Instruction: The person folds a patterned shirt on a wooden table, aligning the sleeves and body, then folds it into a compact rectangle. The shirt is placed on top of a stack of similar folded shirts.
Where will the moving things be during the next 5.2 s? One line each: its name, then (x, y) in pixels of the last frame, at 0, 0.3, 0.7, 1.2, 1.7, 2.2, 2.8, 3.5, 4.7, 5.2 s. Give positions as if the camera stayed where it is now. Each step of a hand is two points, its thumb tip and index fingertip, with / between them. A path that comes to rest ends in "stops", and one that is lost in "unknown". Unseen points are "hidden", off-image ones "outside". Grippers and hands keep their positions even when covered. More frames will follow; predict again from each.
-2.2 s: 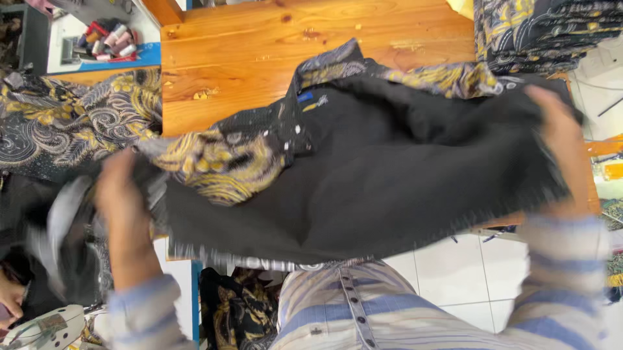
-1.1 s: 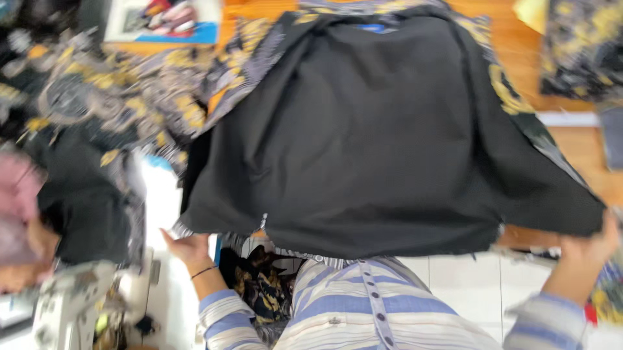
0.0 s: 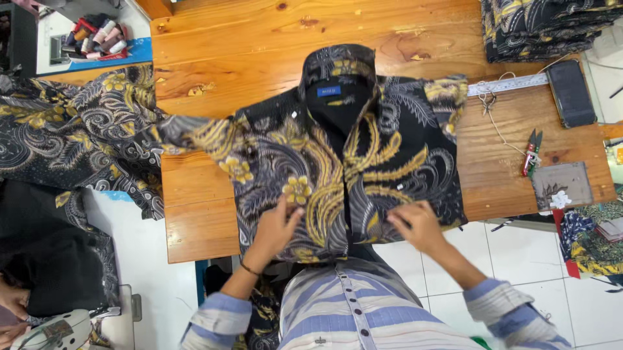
black and gold patterned shirt: (346, 175) (338, 196) (349, 133) (344, 96) (357, 105) (357, 117) (348, 115) (351, 116) (367, 125) (355, 104)
red-handled thread snips: (532, 154) (532, 154) (532, 154) (532, 154) (532, 154) (532, 154) (532, 154) (532, 154) (532, 154) (524, 144)
left hand: (299, 208)/(289, 187) (305, 122)/(294, 122) (302, 39)/(311, 34) (282, 139)/(278, 115) (259, 225)/(272, 224) (269, 219)/(271, 211) (286, 230)/(274, 216) (261, 191)/(262, 194) (283, 214)/(279, 211) (270, 213)/(273, 213)
right hand: (393, 207)/(394, 198) (365, 91)/(366, 76) (369, 34)/(375, 18) (330, 116)/(339, 88) (356, 158)/(360, 150) (469, 168)/(471, 148) (374, 182)/(374, 158) (375, 185)/(378, 166) (390, 181)/(391, 165) (498, 150)/(501, 142)

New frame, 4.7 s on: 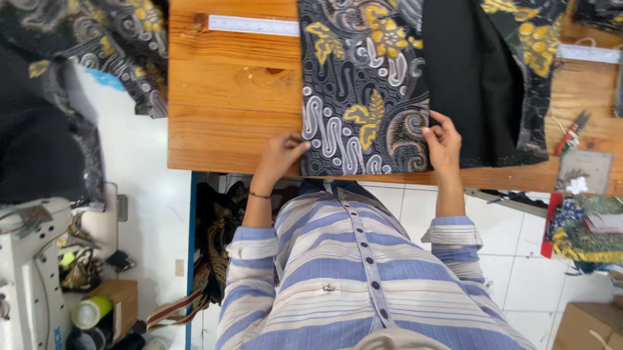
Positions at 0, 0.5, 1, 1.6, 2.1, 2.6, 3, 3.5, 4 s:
black and gold patterned shirt: (423, 58) (409, 35) (401, 36) (382, 40) (377, 42) (378, 41) (387, 39) (395, 33) (381, 24)
red-handled thread snips: (571, 134) (581, 118) (605, 117) (321, 115) (310, 110) (310, 109) (306, 112) (423, 137) (513, 156)
left hand: (304, 141)/(299, 137) (286, 139)/(288, 140) (292, 131)/(287, 126) (297, 139)/(288, 119) (296, 145)/(289, 120) (298, 144)/(292, 119) (298, 144)/(293, 119) (272, 161)/(265, 149) (262, 144)/(258, 129)
right hand: (425, 130)/(430, 114) (550, 120)/(557, 112) (610, 104)/(610, 106) (312, 126)/(322, 110) (302, 119)/(315, 108) (306, 117)/(323, 108) (307, 120)/(323, 109) outside (420, 104)/(441, 84)

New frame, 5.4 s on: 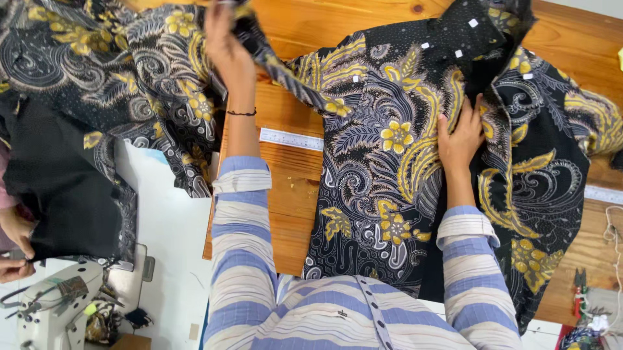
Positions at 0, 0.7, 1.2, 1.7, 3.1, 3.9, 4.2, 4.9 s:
black and gold patterned shirt: (443, 170) (446, 154) (458, 173) (446, 184) (457, 175) (452, 168) (444, 178) (444, 185)
left hand: (231, 34)/(217, 6) (342, 135)/(336, 125) (334, 238)/(344, 190) (397, 254)/(417, 230) (453, 144)/(455, 119) (460, 133)/(461, 112) (450, 136)/(449, 127) (450, 128)/(443, 127)
right hand: (441, 120)/(464, 104) (467, 118)/(478, 120) (446, 246)/(452, 235) (508, 274)/(516, 271) (463, 226)/(473, 215) outside (490, 320)/(480, 315) (470, 300)/(465, 307)

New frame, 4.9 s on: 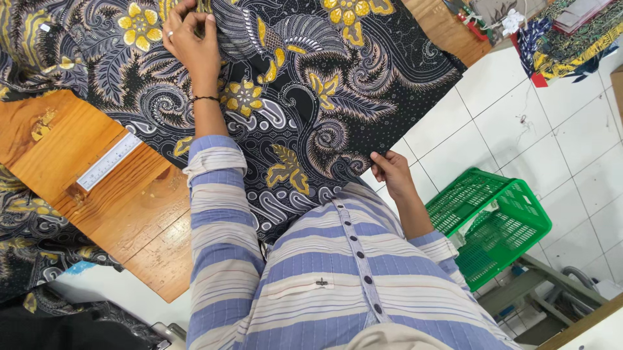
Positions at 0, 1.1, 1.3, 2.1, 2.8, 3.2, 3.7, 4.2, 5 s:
black and gold patterned shirt: (261, 78) (262, 76) (261, 75) (258, 74) (264, 62) (262, 57) (265, 56) (266, 55) (260, 55)
left hand: (213, 18)/(209, 22) (211, 15)/(207, 19) (210, 15)/(207, 20) (207, 13)/(204, 19) outside outside outside outside outside
right hand: (373, 154)/(375, 162) (373, 150)/(373, 158) (369, 153)/(372, 161) (352, 161)/(349, 159) (361, 179)/(357, 177) (367, 176)/(361, 173) (368, 174)/(363, 172) (365, 173)/(361, 171) (364, 170)/(361, 169)

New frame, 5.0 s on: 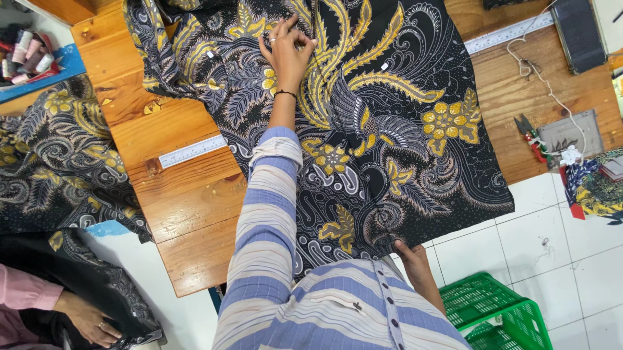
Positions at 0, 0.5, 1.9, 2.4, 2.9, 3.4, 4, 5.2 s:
black and gold patterned shirt: (336, 117) (339, 115) (316, 158) (316, 155) (311, 156) (311, 158) (311, 158) (321, 154)
left hand: (317, 43)/(308, 49) (319, 46)/(307, 35) (349, 166)/(320, 137) (346, 162)/(316, 135) (347, 162)/(317, 136) (309, 138)/(286, 118) (297, 97)/(287, 98) (311, 119)/(301, 112)
right hand: (398, 242)/(393, 239) (399, 240)/(395, 236) (442, 58)/(441, 51) (410, 102)/(416, 88) (416, 134)/(445, 112) (311, 185)/(319, 151) (309, 195)/(316, 162) (318, 165)/(320, 139)

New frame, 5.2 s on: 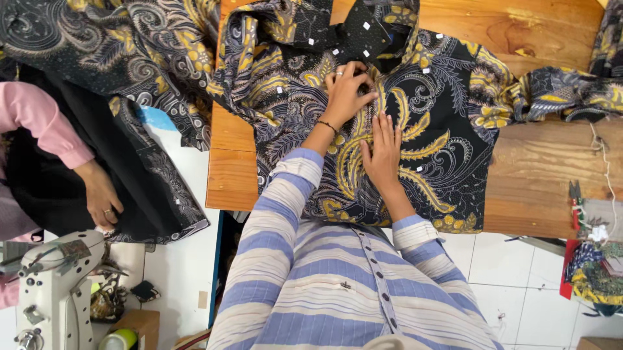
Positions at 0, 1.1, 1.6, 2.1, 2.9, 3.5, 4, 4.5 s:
black and gold patterned shirt: (370, 136) (376, 133) (372, 150) (368, 101) (357, 118) (354, 120) (352, 155) (382, 143)
red-handled thread snips: (576, 205) (576, 205) (576, 205) (576, 205) (576, 205) (576, 205) (576, 205) (542, 174)
left hand: (376, 100)/(370, 88) (377, 94)/(369, 91) (321, 178)/(298, 154) (295, 92)/(266, 69) (378, 113)/(369, 80) (380, 121)/(366, 89) (375, 188)/(368, 164) (420, 158)/(432, 140)
right hand: (363, 145)/(377, 121) (367, 153)/(375, 137) (356, 145)/(376, 118) (353, 66)/(374, 39) (390, 72)/(389, 64) (416, 108)/(451, 94) (497, 183)/(502, 177) (544, 171)/(534, 171)

